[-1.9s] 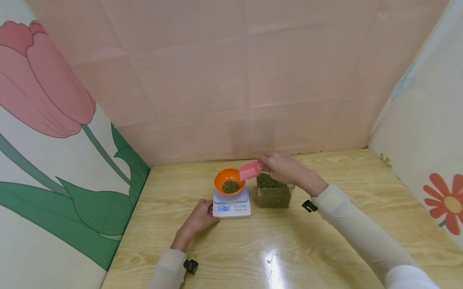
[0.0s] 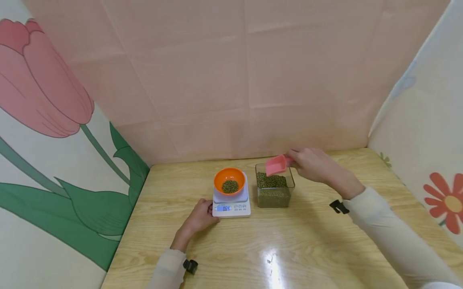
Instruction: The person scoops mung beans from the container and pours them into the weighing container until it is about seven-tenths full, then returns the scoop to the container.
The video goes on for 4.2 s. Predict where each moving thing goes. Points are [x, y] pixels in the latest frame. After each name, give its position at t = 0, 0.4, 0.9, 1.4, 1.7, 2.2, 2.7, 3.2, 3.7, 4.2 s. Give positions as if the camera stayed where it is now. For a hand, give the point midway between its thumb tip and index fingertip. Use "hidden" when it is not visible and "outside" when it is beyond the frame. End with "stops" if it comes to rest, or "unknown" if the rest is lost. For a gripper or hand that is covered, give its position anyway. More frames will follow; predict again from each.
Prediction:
pink plastic scoop: [278, 165] [281, 167] [283, 171] [281, 175] [280, 176] [278, 177] [276, 177] stops
right hand: [297, 163] [300, 165] [301, 170] [299, 174] [297, 175] [295, 176] [292, 175] [292, 176] [289, 177] [283, 178]

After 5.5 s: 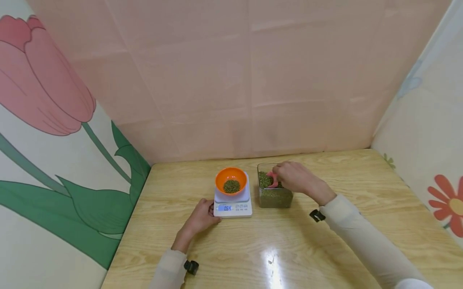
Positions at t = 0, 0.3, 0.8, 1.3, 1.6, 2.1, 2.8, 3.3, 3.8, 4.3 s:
right hand: [288, 179] [286, 179] [289, 177] [289, 177] [289, 176] [291, 176] [291, 173] [291, 174] [292, 171] [296, 169]

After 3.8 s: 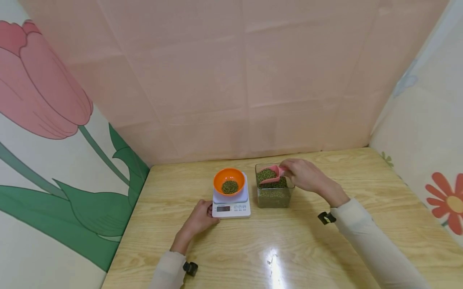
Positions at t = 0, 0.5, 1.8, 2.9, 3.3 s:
pink plastic scoop: [273, 173] [273, 171] [273, 167] [254, 168] [250, 169]
right hand: [289, 171] [293, 169] [294, 166] [274, 168] [268, 168]

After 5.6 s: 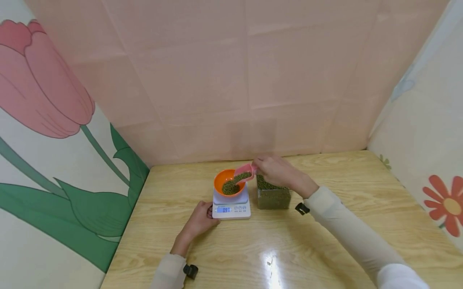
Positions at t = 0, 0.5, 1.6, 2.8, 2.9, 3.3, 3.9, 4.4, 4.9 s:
pink plastic scoop: [246, 172] [246, 172] [248, 172] [257, 169] [260, 168] [267, 167] [273, 167] [278, 170] [281, 170]
right hand: [263, 171] [263, 171] [265, 170] [276, 167] [277, 166] [285, 166] [294, 167] [298, 169] [300, 170]

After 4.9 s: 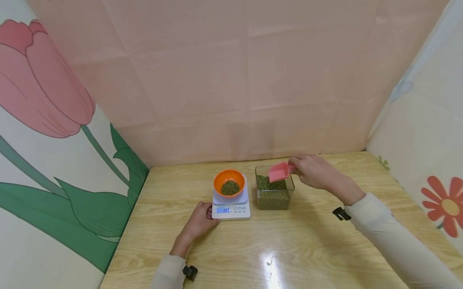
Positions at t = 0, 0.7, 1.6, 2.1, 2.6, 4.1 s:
pink plastic scoop: [281, 171] [281, 173] [279, 177] [278, 178] [275, 179] [272, 180]
right hand: [300, 170] [300, 171] [297, 176] [294, 177] [292, 178] [282, 180]

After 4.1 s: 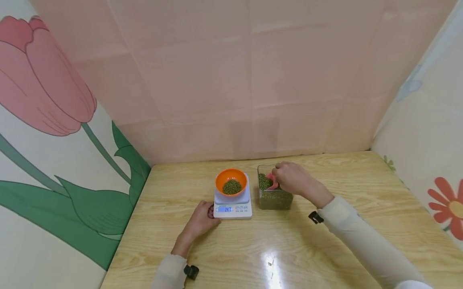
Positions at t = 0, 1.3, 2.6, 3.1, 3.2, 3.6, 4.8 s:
right hand: [285, 180] [288, 179] [289, 176] [290, 176] stops

